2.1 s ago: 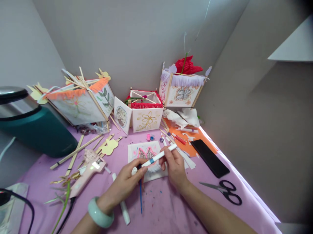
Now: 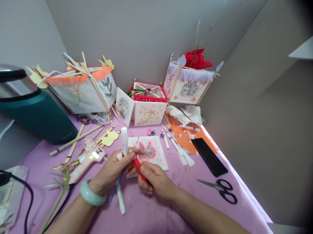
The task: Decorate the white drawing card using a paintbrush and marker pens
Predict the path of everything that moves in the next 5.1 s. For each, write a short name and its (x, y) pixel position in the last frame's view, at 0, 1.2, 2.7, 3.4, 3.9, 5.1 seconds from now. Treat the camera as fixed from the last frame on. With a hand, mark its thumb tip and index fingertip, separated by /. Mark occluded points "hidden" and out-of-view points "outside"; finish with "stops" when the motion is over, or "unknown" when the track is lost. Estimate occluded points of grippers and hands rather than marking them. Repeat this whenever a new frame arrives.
white marker with blue band: (125, 143) (121, 137) stops
red marker: (139, 168) (148, 157) (142, 167) (146, 161) (149, 159) (154, 157)
thin blue paintbrush: (118, 184) (122, 174) stops
left hand: (137, 151)/(142, 155) (130, 142)/(133, 151) stops
right hand: (140, 166)/(134, 176) (149, 159)/(149, 157) (143, 168)/(142, 167) (148, 163)/(146, 160) (151, 159)/(150, 158) (155, 157)/(155, 157)

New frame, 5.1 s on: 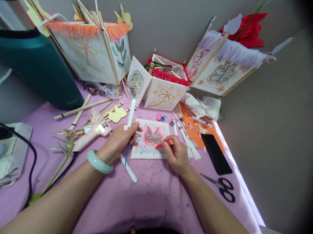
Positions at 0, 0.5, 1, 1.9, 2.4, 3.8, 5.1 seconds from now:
white marker with blue band: (131, 114) (131, 114) (131, 114) (131, 114) (132, 114) (133, 116) (139, 123)
red marker: (164, 144) (169, 143) (173, 146) (178, 140) (179, 138) (161, 147) (154, 147)
thin blue paintbrush: (128, 153) (127, 152) (128, 152) (127, 152) (127, 152) (132, 162) (138, 159)
left hand: (141, 122)/(141, 132) (141, 122)/(141, 132) (140, 122)/(141, 132) (140, 122)/(141, 132) (140, 122)/(141, 132) (146, 125)/(153, 134) (154, 135)/(149, 147)
right hand: (165, 143)/(165, 143) (169, 142)/(169, 144) (172, 143)/(172, 145) (179, 138)/(179, 140) (180, 135)/(181, 137) (164, 151)/(165, 147) (158, 145)/(154, 152)

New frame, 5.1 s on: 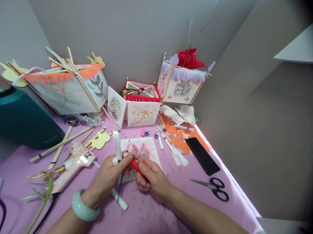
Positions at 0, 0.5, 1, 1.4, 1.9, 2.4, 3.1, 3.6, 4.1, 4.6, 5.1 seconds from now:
white marker with blue band: (118, 147) (94, 136) (98, 137) (102, 137) (104, 138) (109, 138) stops
red marker: (136, 166) (112, 161) (111, 163) (112, 163) (113, 164) (114, 166) stops
thin blue paintbrush: (120, 184) (111, 176) (110, 177) stops
white marker with uncapped tip: (160, 141) (159, 139) (170, 126) (174, 118) (161, 136) (161, 133) (163, 140) (161, 140) stops
left hand: (134, 155)/(132, 167) (113, 140)/(115, 150) (113, 140)/(117, 152) (114, 141)/(118, 153) (116, 142)/(119, 153) (120, 144)/(121, 155) stops
right hand: (139, 163)/(137, 171) (161, 144)/(162, 142) (170, 130)/(168, 126) (177, 121)/(177, 117) (163, 129)/(163, 133) (163, 130)/(163, 133) (156, 137)/(157, 142) stops

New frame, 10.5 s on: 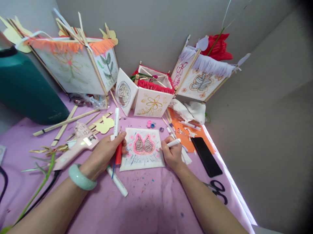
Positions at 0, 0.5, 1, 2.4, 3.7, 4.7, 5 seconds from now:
white marker with uncapped tip: (171, 144) (170, 144) (170, 144) (169, 147) (147, 130) (144, 131) (143, 132)
right hand: (163, 141)/(164, 149) (162, 141)/(164, 148) (162, 141)/(163, 148) (161, 145)/(163, 152) (138, 129)/(140, 133) (136, 131)/(139, 135) (136, 131)/(138, 135)

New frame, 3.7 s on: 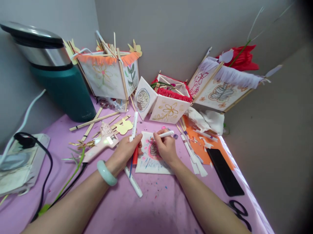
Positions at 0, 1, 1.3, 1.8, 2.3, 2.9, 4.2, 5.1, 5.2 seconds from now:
white marker with uncapped tip: (163, 135) (161, 136) (160, 137) (166, 138) (162, 140) (159, 141) (162, 149) (160, 149) (160, 150)
right hand: (155, 134)/(157, 138) (154, 135)/(155, 140) (153, 135)/(154, 139) (156, 137)/(159, 141) (152, 140)/(155, 144) (151, 140)/(153, 145) (151, 149)/(154, 154) (150, 151)/(152, 155) (149, 151)/(151, 155)

